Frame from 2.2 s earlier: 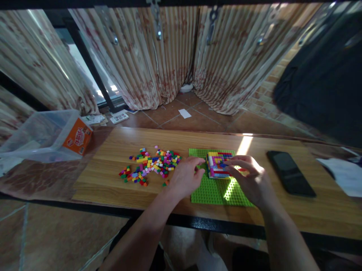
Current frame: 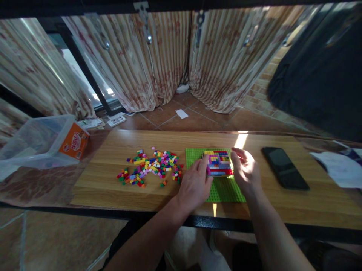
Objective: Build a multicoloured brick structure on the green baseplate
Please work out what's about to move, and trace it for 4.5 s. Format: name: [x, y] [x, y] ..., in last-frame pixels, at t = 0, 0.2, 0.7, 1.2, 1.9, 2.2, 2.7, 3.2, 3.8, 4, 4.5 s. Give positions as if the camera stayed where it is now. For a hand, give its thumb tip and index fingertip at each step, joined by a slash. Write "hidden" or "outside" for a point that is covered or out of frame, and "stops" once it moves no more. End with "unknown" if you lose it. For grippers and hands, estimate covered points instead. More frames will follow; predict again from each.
left hand: [211, 178]/[210, 156] [209, 177]/[206, 154] [204, 174]/[206, 151] [161, 144]/[158, 135] [151, 163]/[156, 161] [148, 157]/[153, 157] [128, 159]/[132, 151] [148, 157]/[151, 151] [140, 149]/[149, 152] [132, 146]/[140, 152] [143, 156]/[147, 152]
right hand: [231, 153]/[230, 150] [231, 152]/[228, 150] [225, 155]/[227, 151] [179, 188]/[178, 181] [174, 179]/[169, 174] [175, 171]/[174, 164] [165, 162]/[171, 151] [159, 165]/[163, 154] [155, 173]/[155, 162] [140, 195]/[136, 190] [155, 186]/[151, 188]

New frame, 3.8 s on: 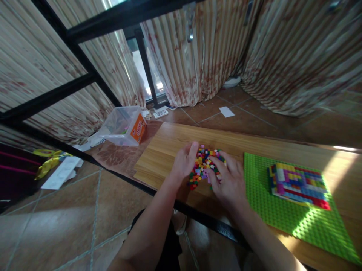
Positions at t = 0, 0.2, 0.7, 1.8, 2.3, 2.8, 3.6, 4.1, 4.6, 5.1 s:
pile of loose multicoloured bricks: [204, 166] [209, 165] [209, 163] [214, 165] stops
blue brick: hidden hidden hidden [233, 160] [273, 181] [335, 189] [315, 186] [313, 186] [323, 186] hidden
left hand: [196, 143]/[200, 147] [186, 138]/[191, 146] [193, 151]/[197, 147] [230, 159]/[232, 163] [279, 177]/[269, 185] [276, 184]/[275, 178] [293, 210]/[310, 189] [296, 212]/[313, 190] [267, 172]/[269, 156] [193, 157]/[198, 155]
right hand: [208, 171]/[208, 160] [190, 188]/[186, 182] [204, 184]/[200, 185] [248, 174]/[243, 163] [283, 186]/[271, 179] [349, 195]/[334, 191] [326, 187]/[318, 185] [323, 186]/[316, 185] outside [330, 184]/[326, 184]

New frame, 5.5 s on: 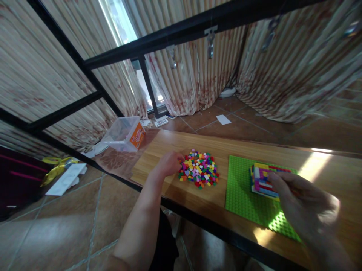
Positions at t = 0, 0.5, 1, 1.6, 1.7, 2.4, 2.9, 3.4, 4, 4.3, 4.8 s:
magenta brick: hidden hidden [191, 157] [237, 174] [239, 173] [223, 161] [219, 159] [228, 171] [288, 185] [289, 187] [292, 189]
left hand: [179, 166]/[185, 164] [187, 167]/[188, 167] [190, 163]/[194, 163] [237, 170]/[233, 170] [239, 171]/[235, 171] [226, 161]/[222, 164] [220, 157]/[219, 163] [226, 167]/[226, 176] [239, 177]/[236, 185] [242, 181]/[242, 188] [243, 186]/[243, 192]
right hand: [270, 177]/[271, 177] [258, 174]/[259, 174] [258, 174]/[257, 173] [232, 178]/[235, 172] [235, 177]/[236, 171] [228, 181]/[226, 177] [218, 177]/[214, 174] [232, 177]/[227, 169] [291, 189]/[288, 188] [292, 190]/[289, 188] [295, 193]/[291, 190]

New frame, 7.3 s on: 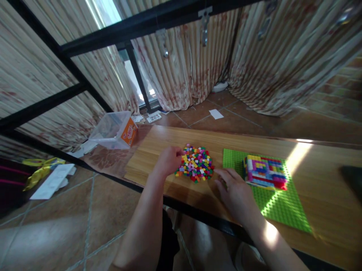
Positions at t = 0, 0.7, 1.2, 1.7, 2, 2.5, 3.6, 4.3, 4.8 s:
long yellow brick: hidden hidden hidden hidden hidden [212, 163] [295, 174] [280, 179] [280, 178]
left hand: [180, 158]/[185, 158] [174, 160]/[179, 157] [176, 159]/[180, 156] [177, 160]/[181, 158] [180, 159]/[183, 158] [213, 168]/[213, 166] [191, 155]/[196, 154] [197, 152]/[199, 151] [213, 156]/[216, 156]
right hand: [218, 178]/[212, 172] [208, 174]/[203, 170] [210, 175]/[204, 173] [209, 176]/[204, 174] [210, 174]/[205, 173] [213, 167]/[210, 167] [304, 175]/[302, 172] [290, 182]/[283, 181] [290, 181]/[283, 180]

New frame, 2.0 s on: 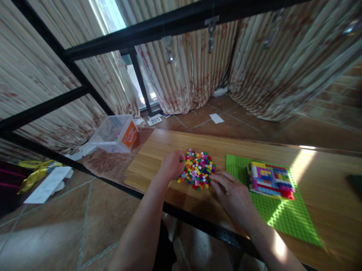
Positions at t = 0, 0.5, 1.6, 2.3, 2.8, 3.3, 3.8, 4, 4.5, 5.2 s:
long yellow brick: hidden [216, 170] [303, 183] [287, 188] stops
left hand: [182, 164]/[185, 163] [217, 175]/[217, 173] [193, 161]/[198, 159] [199, 158]/[202, 157] [216, 162]/[219, 162] [266, 199]/[279, 185] [269, 203]/[282, 188] [268, 203]/[281, 188] [231, 166]/[237, 157] [193, 166]/[196, 164]
right hand: [214, 182]/[208, 180] [217, 174]/[214, 174] [313, 185]/[310, 181] [298, 192]/[291, 190] [299, 191]/[291, 189] [295, 190]/[289, 189] [292, 188]/[289, 189] [293, 190]/[290, 190] [323, 179]/[323, 182] [229, 181]/[223, 182]

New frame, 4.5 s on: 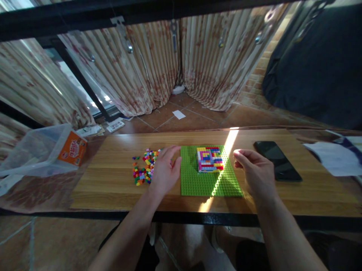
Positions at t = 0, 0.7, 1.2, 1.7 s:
left hand: [179, 158]/[182, 149] [151, 167]/[154, 163] [155, 171]/[156, 170] [154, 170]/[153, 173]
right hand: [234, 152]/[236, 154] [178, 172]/[175, 174] stops

